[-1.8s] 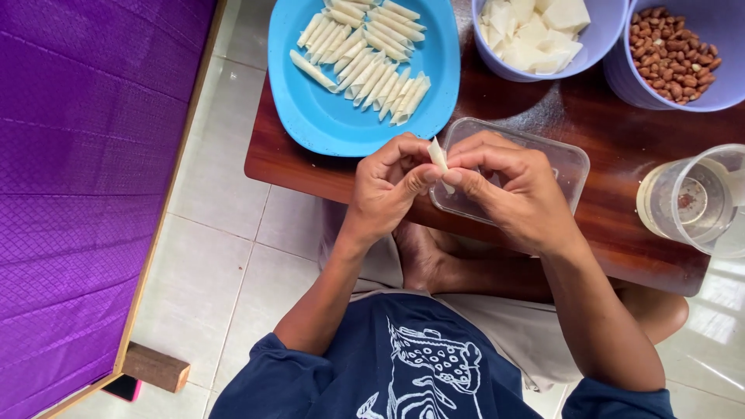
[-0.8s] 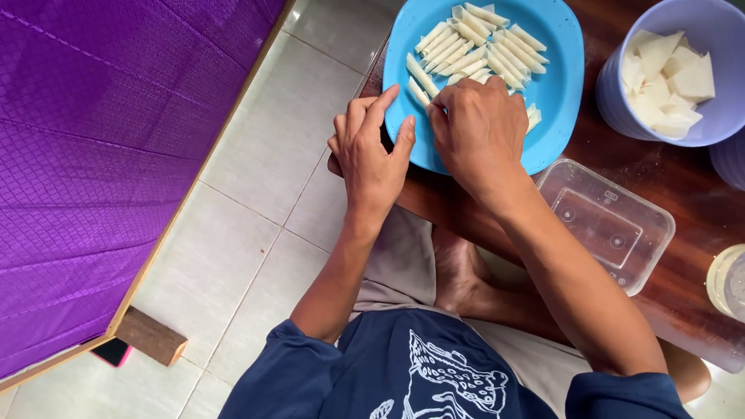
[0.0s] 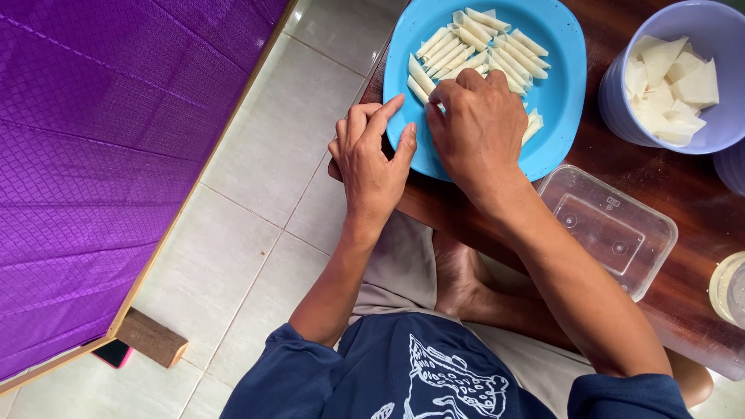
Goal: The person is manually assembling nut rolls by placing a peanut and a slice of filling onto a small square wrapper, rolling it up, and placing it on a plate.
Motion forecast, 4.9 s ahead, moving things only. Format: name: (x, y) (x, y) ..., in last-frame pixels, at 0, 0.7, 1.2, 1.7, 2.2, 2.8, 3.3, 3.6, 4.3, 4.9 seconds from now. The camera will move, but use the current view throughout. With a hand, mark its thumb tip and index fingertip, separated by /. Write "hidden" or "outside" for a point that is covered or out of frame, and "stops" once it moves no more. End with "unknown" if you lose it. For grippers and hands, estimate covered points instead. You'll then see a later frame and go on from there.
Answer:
rolled white nut roll: (418, 91) (438, 104) stops
left hand: (414, 132)/(403, 99) (455, 152)/(465, 136) (586, 200)/(578, 196) outside outside outside outside outside outside outside
right hand: (437, 106)/(442, 102) (518, 158)/(524, 153) (638, 188)/(627, 180) (644, 131)/(672, 67) (737, 101)/outside (644, 122)/(648, 106) outside outside outside outside

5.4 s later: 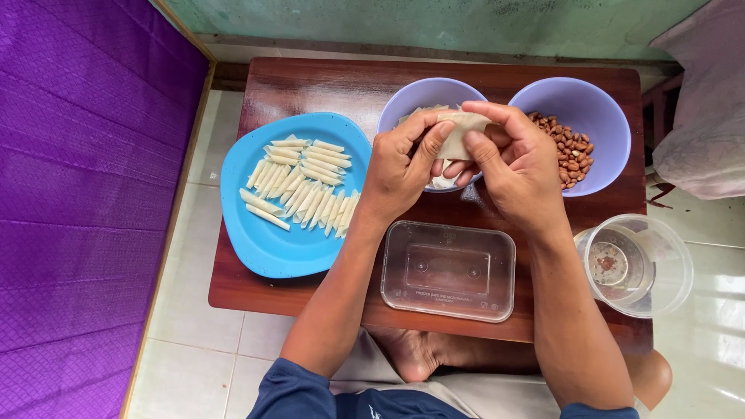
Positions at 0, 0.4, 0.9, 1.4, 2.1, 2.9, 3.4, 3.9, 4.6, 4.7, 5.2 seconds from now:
left hand: (446, 121)/(463, 120) (441, 121)/(461, 110) (454, 121)/(457, 118) (451, 121)/(457, 119) (443, 120)/(448, 112) (444, 126)/(447, 114) (443, 125)/(436, 136) (440, 122)/(448, 111) (455, 139)/(448, 112) (453, 136)/(451, 122) (449, 129)/(455, 122)
right hand: (469, 133)/(465, 101) (485, 126)/(471, 133) (469, 125)/(474, 102) (477, 119)/(477, 110) (485, 114)/(481, 106) (483, 116)/(480, 100) (461, 132)/(452, 126) (481, 115)/(476, 108) (465, 132)/(474, 112) (463, 132)/(472, 113) (472, 127)/(471, 118)

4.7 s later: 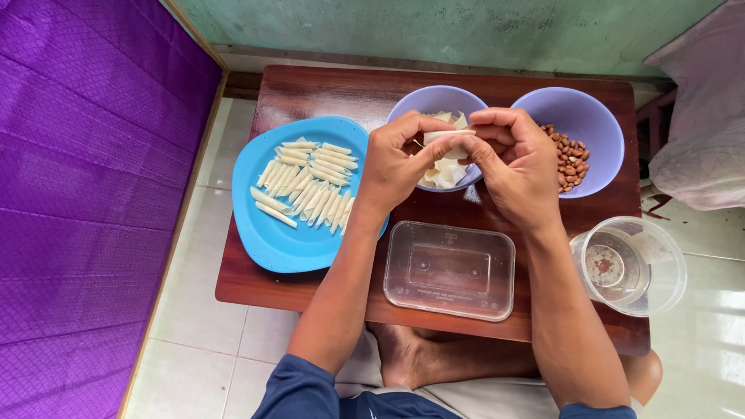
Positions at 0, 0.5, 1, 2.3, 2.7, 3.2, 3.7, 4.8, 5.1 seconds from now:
small square white wrapper: (449, 140) (457, 144) (460, 133) (464, 261) (458, 252) (466, 252) (462, 266) stops
left hand: (455, 140)/(452, 127) (451, 133)/(457, 126) (451, 139)/(446, 102) (435, 240)/(449, 229) (438, 266)/(444, 254) (445, 257)/(452, 250) (457, 186)/(460, 181) (518, 162)/(532, 152) (515, 161)/(530, 148)
right hand: (465, 137)/(473, 118) (473, 132)/(472, 124) (490, 120)/(478, 105) (493, 275)/(481, 264) (466, 265)/(463, 259) (485, 264)/(478, 257) (549, 190)/(548, 184) (561, 161)/(556, 149) (565, 160)/(564, 149)

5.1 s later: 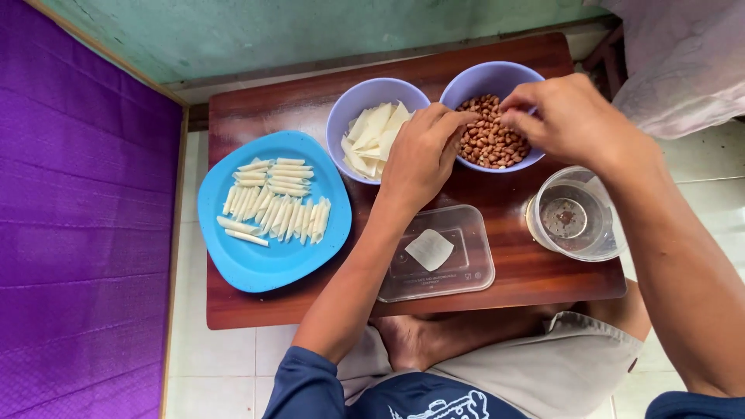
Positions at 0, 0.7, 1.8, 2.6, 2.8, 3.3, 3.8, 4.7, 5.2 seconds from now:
small square white wrapper: (430, 249) (430, 249) (430, 249) (438, 238) (437, 236) (435, 234) stops
left hand: (461, 134)/(471, 117) (451, 131)/(460, 103) (463, 151)/(472, 119) (436, 259)/(435, 255) (436, 257)/(434, 256) (434, 256)/(433, 252) (434, 255)/(432, 254) stops
right hand: (513, 119)/(512, 107) (496, 122)/(499, 118) (515, 143)/(510, 130) (443, 252)/(442, 249) stops

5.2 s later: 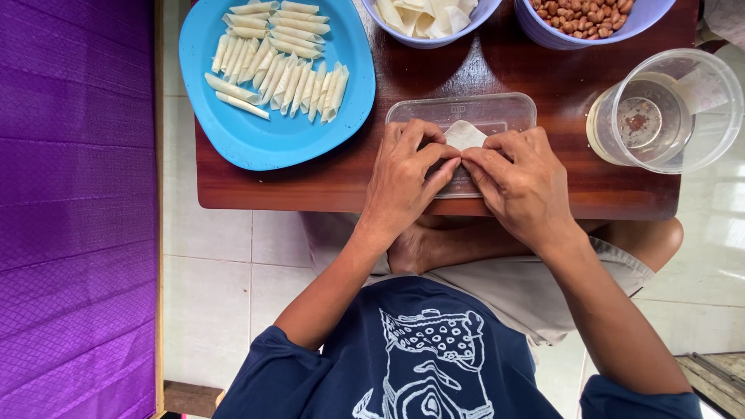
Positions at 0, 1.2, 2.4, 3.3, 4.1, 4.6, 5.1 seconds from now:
small square white wrapper: (463, 137) (466, 147) (464, 128) (458, 124) (453, 116) (445, 119) (447, 120)
left hand: (457, 160)/(454, 159) (463, 165)/(462, 151) (450, 146)/(454, 119) (450, 147)/(451, 132) (451, 139)/(449, 133) stops
right hand: (470, 158)/(470, 156) (470, 154)/(473, 150) (501, 128)/(498, 119) (475, 138)/(472, 129) (473, 138)/(468, 130) (471, 137)/(466, 130) (476, 140)/(468, 128)

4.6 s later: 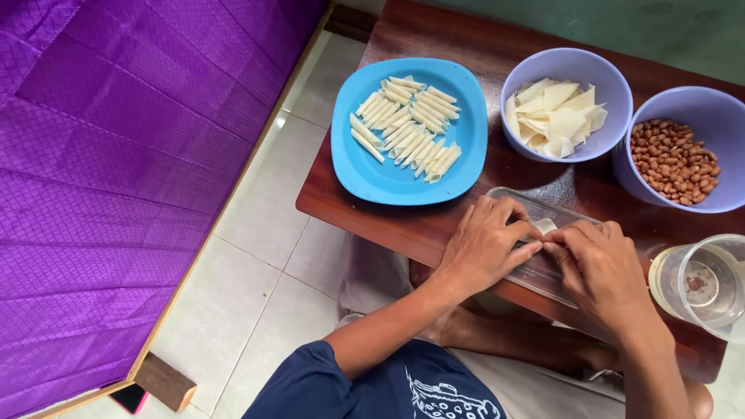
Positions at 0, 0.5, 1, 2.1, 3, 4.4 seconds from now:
small square white wrapper: (544, 229) (545, 231) (545, 231) (544, 228) (548, 229) (581, 287)
left hand: (534, 245)/(532, 236) (533, 247)/(530, 239) (532, 244)/(532, 234) (533, 241)/(538, 226) (539, 239)/(545, 226) (577, 302)/(585, 283)
right hand: (552, 250)/(549, 243) (555, 255)/(551, 242) (553, 253)/(548, 238) (552, 244)/(550, 234) (554, 244)/(552, 231) (581, 282)/(562, 291)

